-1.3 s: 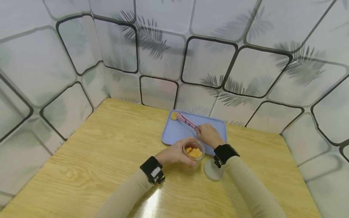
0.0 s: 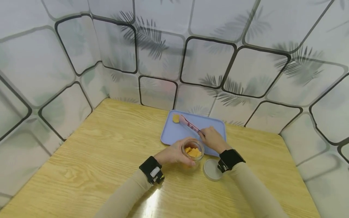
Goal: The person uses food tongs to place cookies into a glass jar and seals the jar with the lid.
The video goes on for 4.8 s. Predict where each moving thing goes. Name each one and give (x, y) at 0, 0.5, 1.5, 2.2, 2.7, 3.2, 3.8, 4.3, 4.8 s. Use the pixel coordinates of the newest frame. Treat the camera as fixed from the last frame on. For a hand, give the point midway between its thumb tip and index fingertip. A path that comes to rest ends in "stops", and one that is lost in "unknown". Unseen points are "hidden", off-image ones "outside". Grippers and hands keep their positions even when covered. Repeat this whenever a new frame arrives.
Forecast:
pink food tongs: (196, 130) (202, 136) (221, 156) (216, 158) (218, 161) (234, 165) (251, 167) (258, 168) (253, 167)
round orange cookie: (176, 119) (181, 123) (196, 138) (192, 143) (191, 146) (191, 146) hidden hidden hidden
right hand: (201, 136) (212, 147) (232, 172) (232, 172) (231, 174) (238, 178) (255, 179) (257, 173) (240, 167)

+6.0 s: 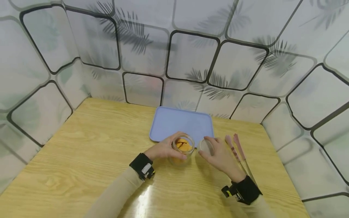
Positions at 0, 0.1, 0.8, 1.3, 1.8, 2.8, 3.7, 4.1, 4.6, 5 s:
round whitish jar lid: (207, 148) (208, 143) (184, 143) (184, 145) (184, 146) (186, 147) (183, 143) stops
right hand: (201, 145) (201, 140) (179, 143) (179, 145) (179, 149) (185, 151) (179, 143) stops

